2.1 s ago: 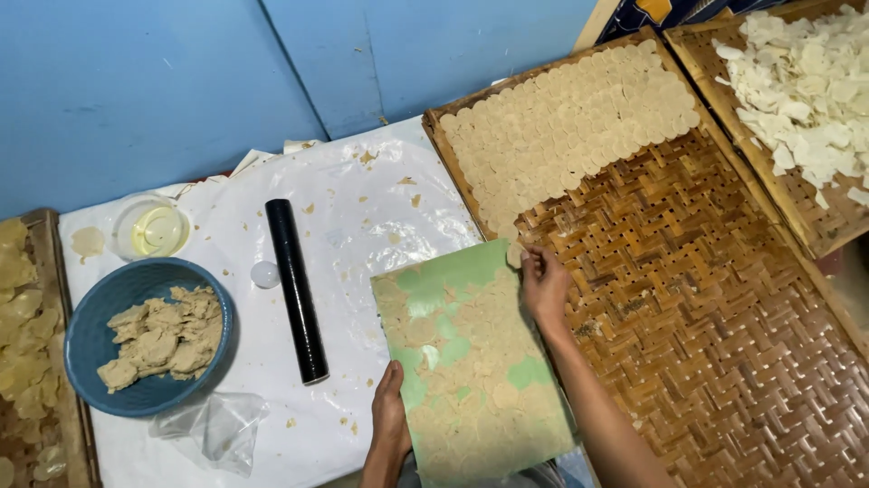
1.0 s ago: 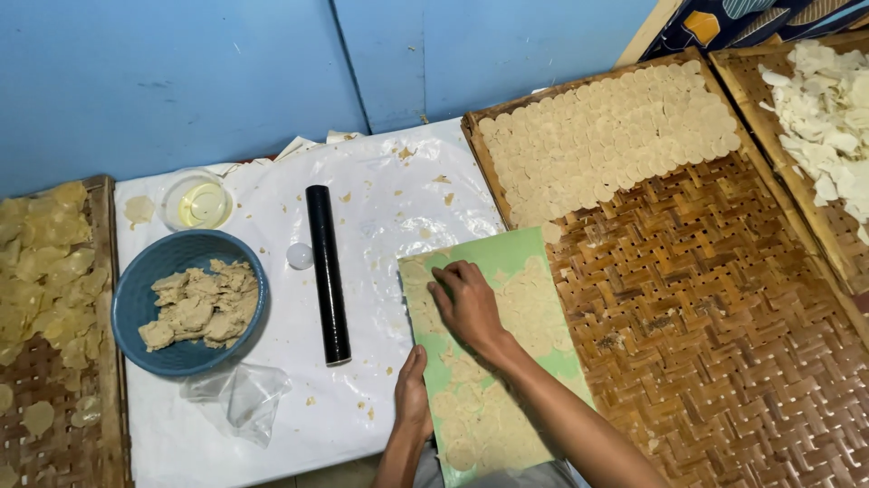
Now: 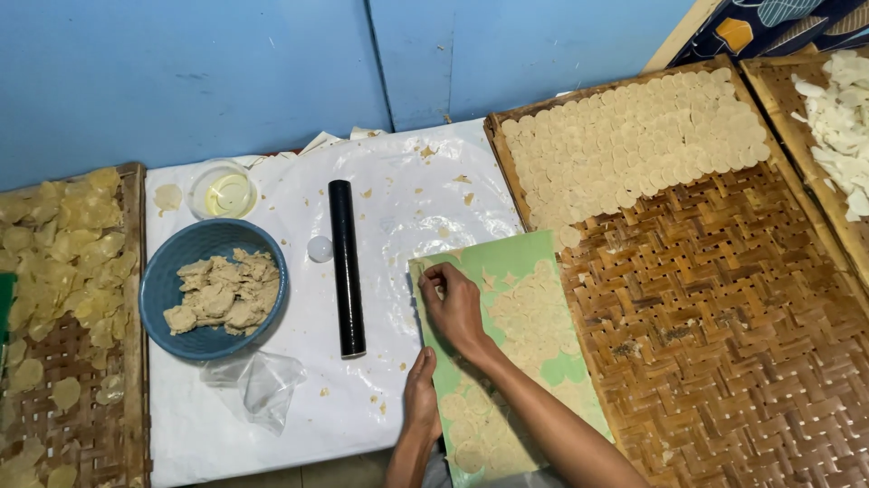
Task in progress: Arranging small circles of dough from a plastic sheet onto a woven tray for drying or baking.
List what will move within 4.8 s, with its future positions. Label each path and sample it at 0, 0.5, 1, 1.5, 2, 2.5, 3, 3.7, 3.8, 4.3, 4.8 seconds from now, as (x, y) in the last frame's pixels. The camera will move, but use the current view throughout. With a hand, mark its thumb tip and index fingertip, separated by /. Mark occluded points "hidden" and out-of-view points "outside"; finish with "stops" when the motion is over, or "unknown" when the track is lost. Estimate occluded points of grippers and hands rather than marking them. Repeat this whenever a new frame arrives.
small dough circle: (439, 289) (465, 279) (571, 250) (597, 237) hidden hidden hidden hidden hidden hidden hidden
small dough circle: hidden hidden hidden hidden (448, 287) (446, 286) (572, 267) (609, 238) (613, 239) hidden hidden
left hand: (431, 352)/(432, 345) (433, 346)/(446, 337) (430, 348)/(444, 339) (430, 343)/(444, 336) (438, 339)/(447, 332) (440, 338)/(444, 333) (437, 342)/(454, 335) (433, 348)/(448, 339) (434, 346)/(451, 339) (450, 336)/(465, 328) (447, 337)/(463, 328)
right hand: (423, 279)/(430, 277) (474, 278)/(474, 275) (579, 246)/(582, 244) (588, 234)/(597, 221) (460, 294)/(459, 283) (452, 287)/(458, 283) (580, 267)/(581, 260) (602, 229)/(606, 223) (605, 232)/(621, 220) (548, 282)/(531, 265) (483, 311)/(486, 302)

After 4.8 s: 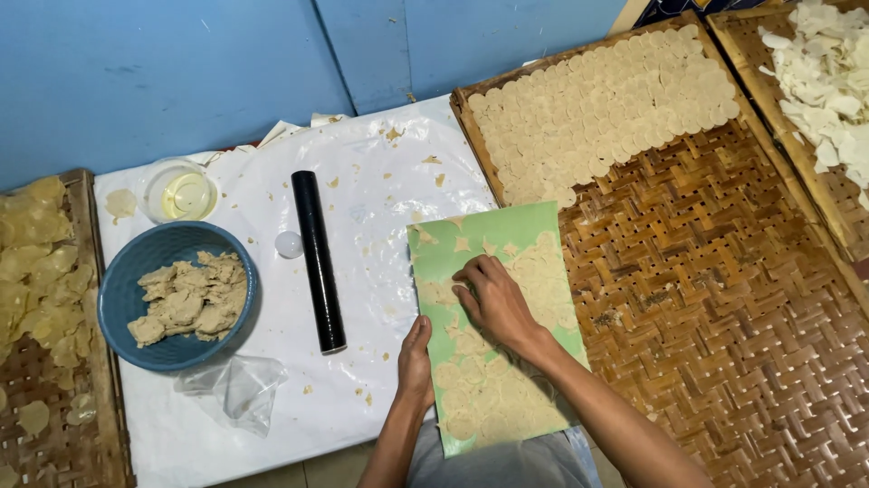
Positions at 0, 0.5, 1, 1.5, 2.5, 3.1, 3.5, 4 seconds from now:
green plastic sheet: (500, 327) (499, 326) (501, 329) (498, 328) (494, 309) (502, 316) (509, 326) (502, 331)
small dough circle: hidden hidden (458, 289) (551, 232) hidden hidden hidden hidden
small dough circle: hidden hidden (432, 285) (432, 285) (432, 285) (432, 279) (450, 280) (548, 245)
right hand: (457, 288)/(460, 278) (462, 289)/(464, 279) (463, 289)/(464, 280) (558, 233)/(559, 229) (506, 242)/(501, 236) (435, 284)/(439, 276) (457, 277)/(455, 266) (546, 247)/(547, 231)

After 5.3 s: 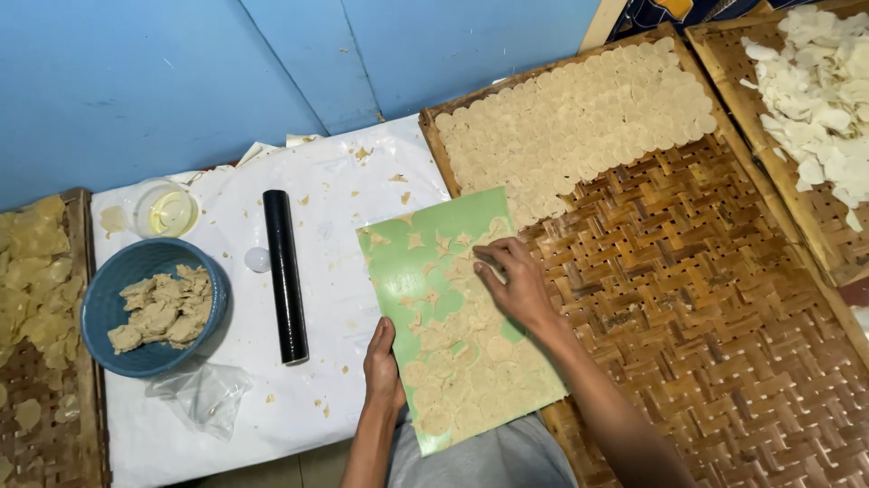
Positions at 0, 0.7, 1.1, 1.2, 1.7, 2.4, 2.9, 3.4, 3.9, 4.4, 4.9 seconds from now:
small dough circle: hidden hidden hidden hidden (472, 268) (513, 249) (495, 276) (518, 265) (460, 299) (421, 358) (440, 349)
left hand: (387, 321)/(401, 307) (386, 322)/(403, 307) (386, 318)/(405, 302) (386, 317)/(404, 301) (387, 320)/(407, 302) (391, 318)/(408, 306) (394, 310)/(410, 299) (393, 310)/(411, 300) (400, 309)/(419, 300) (423, 322)/(424, 313) (435, 340)/(434, 322)
right hand: (478, 266)/(476, 257) (436, 285)/(433, 278) (435, 300)/(423, 276) (431, 305)/(419, 293) (473, 266)/(474, 257) (524, 245)/(517, 242) (512, 261)/(502, 262) (526, 259)/(520, 258) (478, 291)/(466, 292) (423, 366)/(420, 360) (438, 353)/(434, 353)

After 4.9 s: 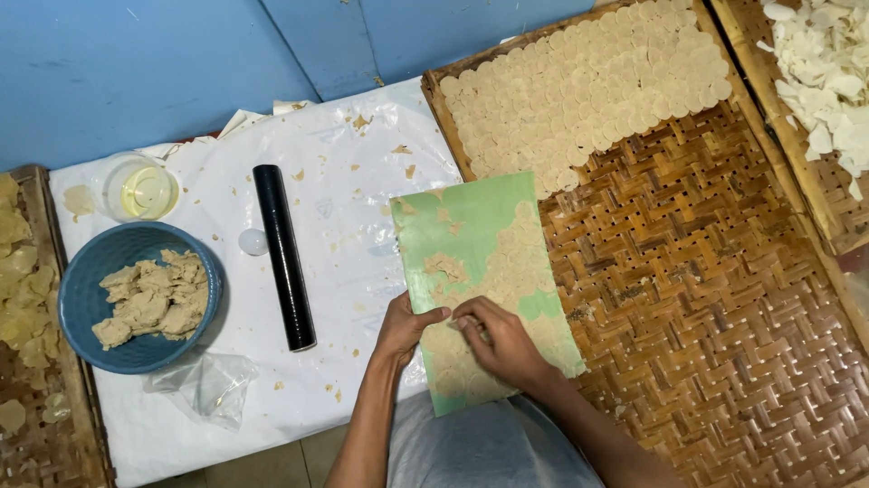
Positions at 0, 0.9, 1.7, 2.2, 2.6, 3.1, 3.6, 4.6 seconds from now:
green plastic sheet: (485, 291) (484, 287) (493, 286) (495, 293) (499, 298) (494, 290) (497, 286) (511, 286)
small dough circle: (462, 323) (596, 169) hidden hidden hidden hidden hidden hidden
small dough circle: hidden hidden hidden hidden (537, 231) (584, 172) (614, 160) hidden
left hand: (449, 311)/(445, 293) (411, 288)/(435, 286) (412, 284)/(431, 283) (417, 286)/(436, 288) (418, 292)/(436, 293) (416, 286)/(437, 285) (420, 273)/(440, 276) (433, 265)/(455, 270)
right hand: (460, 326)/(454, 326) (589, 162)/(593, 154) (531, 235)/(523, 216) (533, 240)/(533, 229) (545, 228)/(539, 223) (594, 169)/(594, 165) (609, 150)/(612, 144) (557, 235)/(559, 224)

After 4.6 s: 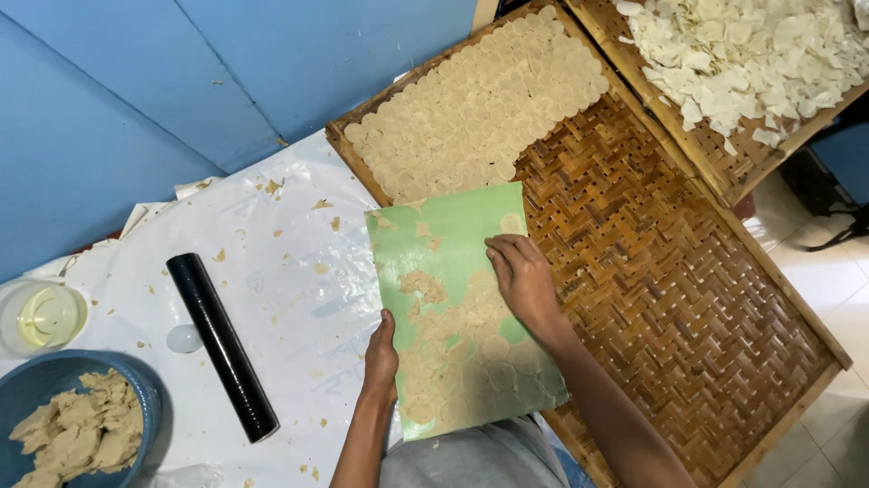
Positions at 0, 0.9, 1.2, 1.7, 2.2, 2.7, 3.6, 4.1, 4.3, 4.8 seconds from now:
green plastic sheet: (466, 309) (464, 314) (460, 314) (453, 299) (454, 285) (457, 277) stops
small dough circle: hidden hidden (489, 250) (509, 187) (529, 159) hidden hidden hidden hidden hidden
small dough circle: hidden hidden hidden hidden hidden hidden (484, 193) (484, 194) (485, 194) (506, 173)
left hand: (385, 312)/(410, 308) (384, 312)/(407, 310) (383, 314)/(409, 310) (382, 307)/(401, 306) (383, 293)/(403, 291) (386, 289)/(409, 284) stops
right hand: (491, 253)/(490, 241) (480, 284)/(480, 278) (496, 250)/(492, 242) (515, 182)/(516, 178) (522, 155)/(525, 149) (497, 205)/(495, 190) (487, 226)/(475, 216) (492, 195)/(489, 184) (489, 194)/(490, 186) (512, 172)/(511, 167)

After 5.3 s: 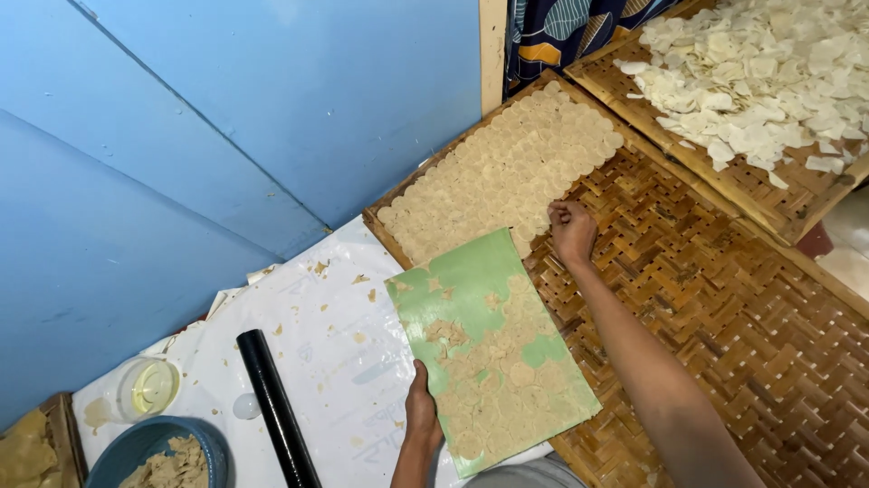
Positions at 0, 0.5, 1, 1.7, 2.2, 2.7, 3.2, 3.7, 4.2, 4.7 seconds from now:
green plastic sheet: (489, 348) (488, 350) (489, 349) (490, 351) (488, 342) (492, 328) stops
small dough circle: hidden hidden (523, 285) (562, 215) (559, 209) (559, 209) (559, 209) (559, 209) hidden hidden
small dough circle: hidden hidden hidden hidden hidden hidden (542, 292) (540, 288) (559, 216) (578, 201)
left hand: (418, 361)/(442, 356) (416, 362)/(442, 357) (417, 361)/(443, 356) (419, 361)/(442, 357) (417, 355)/(440, 351) (423, 337)/(447, 334) stops
right hand: (550, 209)/(553, 205) (524, 287)/(520, 275) (523, 286)/(525, 281) (557, 212)/(557, 207) (566, 214)/(566, 207) (548, 288)/(549, 280) (544, 292)/(547, 284) (544, 285)/(548, 281) (565, 218)/(566, 214) (573, 197)/(579, 187)

